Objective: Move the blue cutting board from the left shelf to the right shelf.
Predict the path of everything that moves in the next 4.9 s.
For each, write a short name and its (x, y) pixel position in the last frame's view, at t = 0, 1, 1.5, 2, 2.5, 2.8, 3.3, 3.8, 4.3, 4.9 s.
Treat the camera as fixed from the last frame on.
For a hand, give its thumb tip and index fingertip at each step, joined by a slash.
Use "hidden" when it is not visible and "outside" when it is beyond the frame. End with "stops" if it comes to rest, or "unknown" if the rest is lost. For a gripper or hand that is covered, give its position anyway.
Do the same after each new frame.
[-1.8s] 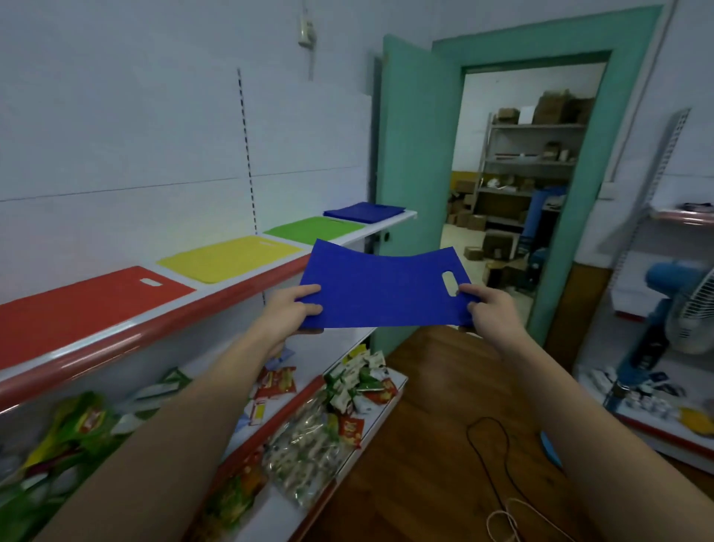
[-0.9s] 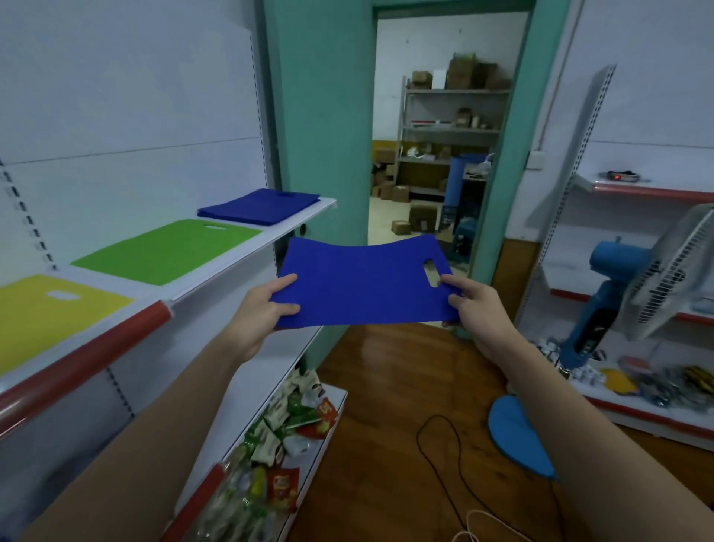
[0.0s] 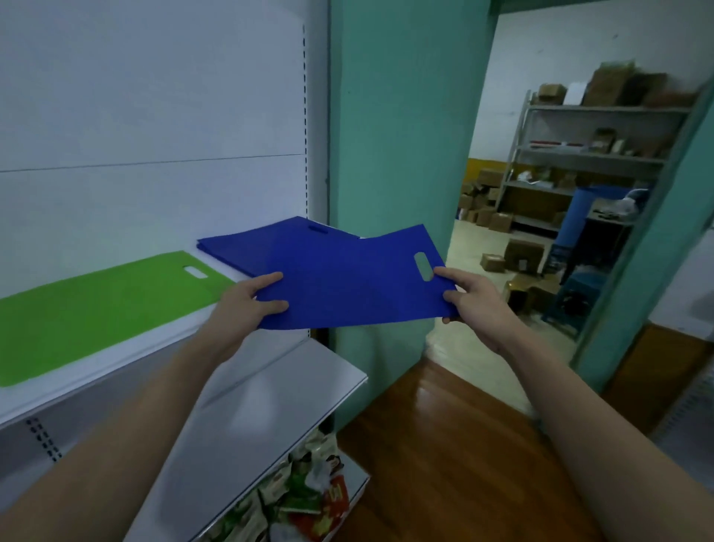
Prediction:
blue cutting board: (357, 282) (281, 249) (284, 241) stops
left hand: (287, 304)/(280, 272) (261, 265)/(228, 256) (250, 255)/(224, 250) (146, 290)/(126, 299) outside unknown
right hand: (446, 289)/(435, 268) (341, 228)/(335, 223) (317, 218)/(312, 222) (200, 275)/(203, 285) outside unknown

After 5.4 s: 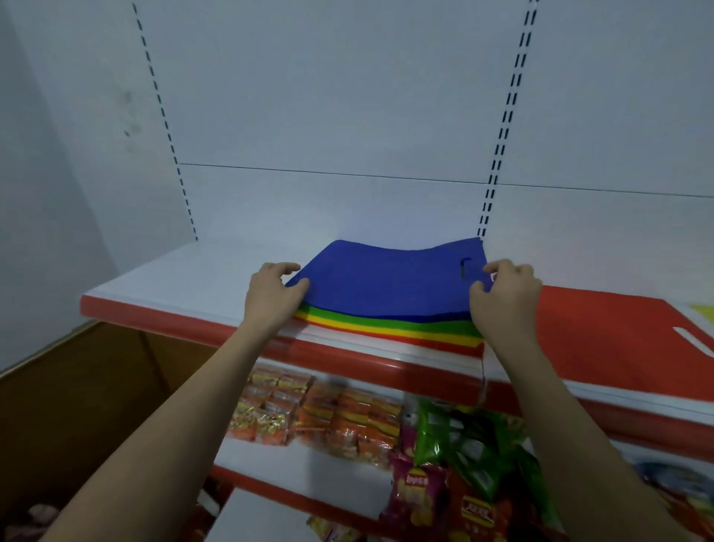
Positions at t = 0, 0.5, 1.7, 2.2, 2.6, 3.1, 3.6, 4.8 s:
blue cutting board: (390, 278) (398, 278) (481, 273) outside outside hidden hidden hidden
left hand: (304, 278)/(301, 267) (323, 282)/(310, 269) (393, 270)/(400, 249) (634, 356)/(613, 297) outside unknown
right hand: (484, 285)/(487, 273) (489, 295)/(495, 283) (635, 309)/(614, 275) outside unknown

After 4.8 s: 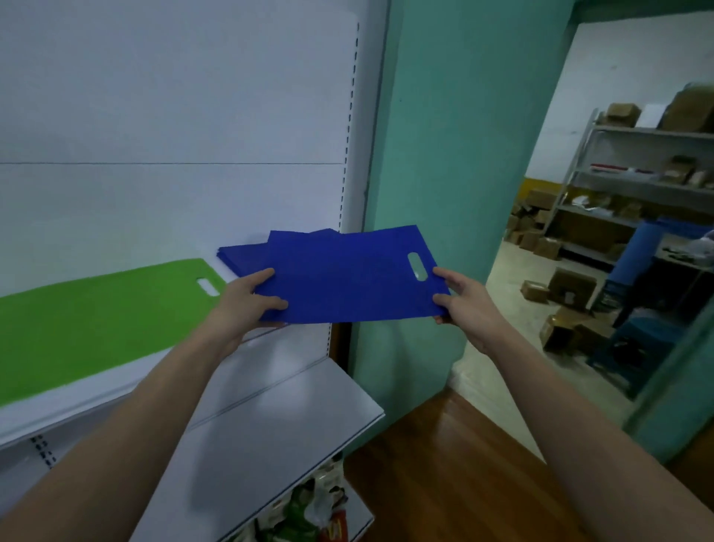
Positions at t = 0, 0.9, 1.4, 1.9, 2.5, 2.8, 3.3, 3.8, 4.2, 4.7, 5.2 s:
blue cutting board: (350, 276) (312, 263) (299, 261) stops
left hand: (288, 304)/(274, 271) (282, 287)/(271, 284) (260, 282)/(236, 272) outside unknown
right hand: (435, 294)/(433, 270) (377, 254)/(373, 252) (322, 244)/(318, 251) (44, 452)/(67, 450) unknown

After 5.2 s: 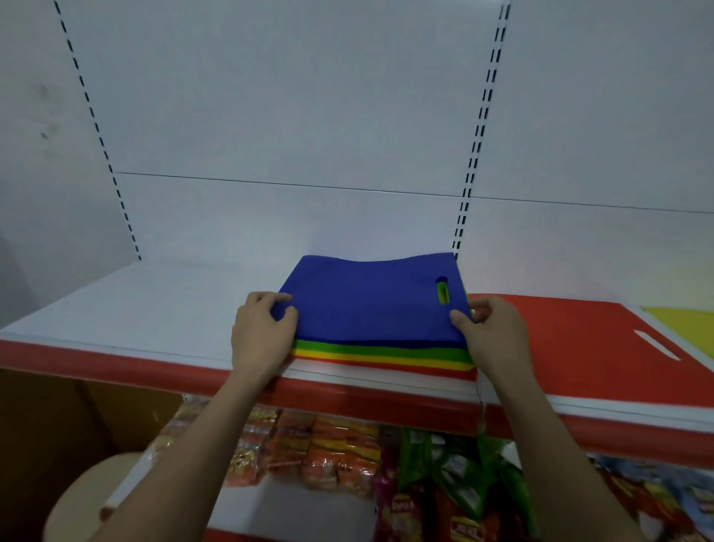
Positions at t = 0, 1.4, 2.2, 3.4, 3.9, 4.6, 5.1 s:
blue cutting board: (374, 300) (551, 333) hidden hidden outside outside outside
left hand: (289, 307)/(290, 296) (419, 318)/(438, 292) outside outside outside outside outside
right hand: (455, 307)/(469, 304) outside unknown

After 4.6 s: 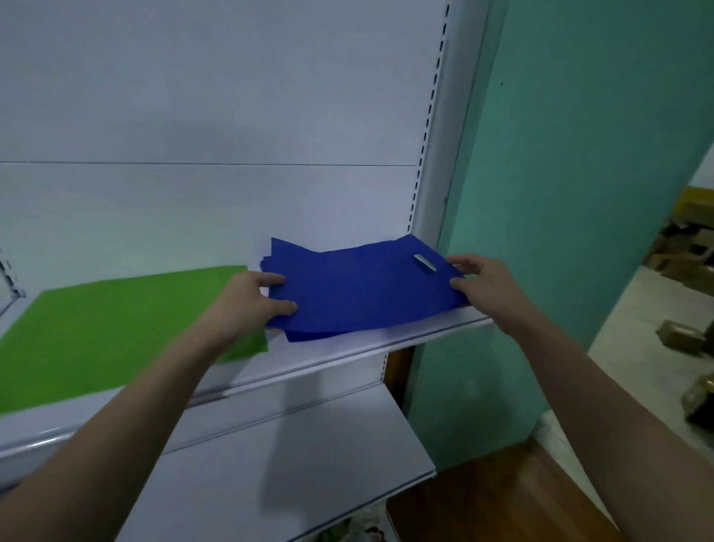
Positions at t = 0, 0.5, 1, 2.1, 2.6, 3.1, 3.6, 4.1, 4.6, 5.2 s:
left hand: (294, 306)/(282, 276) (312, 308)/(294, 294) (227, 341)/(209, 330) unknown
right hand: (458, 283)/(446, 264) (438, 281)/(437, 275) (307, 300)/(309, 311) unknown

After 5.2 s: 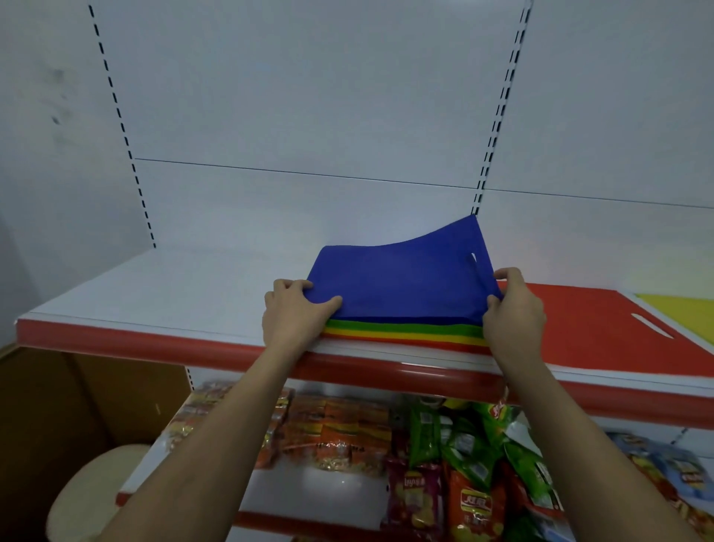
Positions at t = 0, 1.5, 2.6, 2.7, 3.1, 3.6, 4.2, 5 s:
blue cutting board: (399, 278) outside outside outside outside outside outside outside
left hand: (339, 294)/(311, 285) (704, 383)/(681, 328) outside outside outside outside outside outside
right hand: (501, 297)/(499, 277) outside unknown

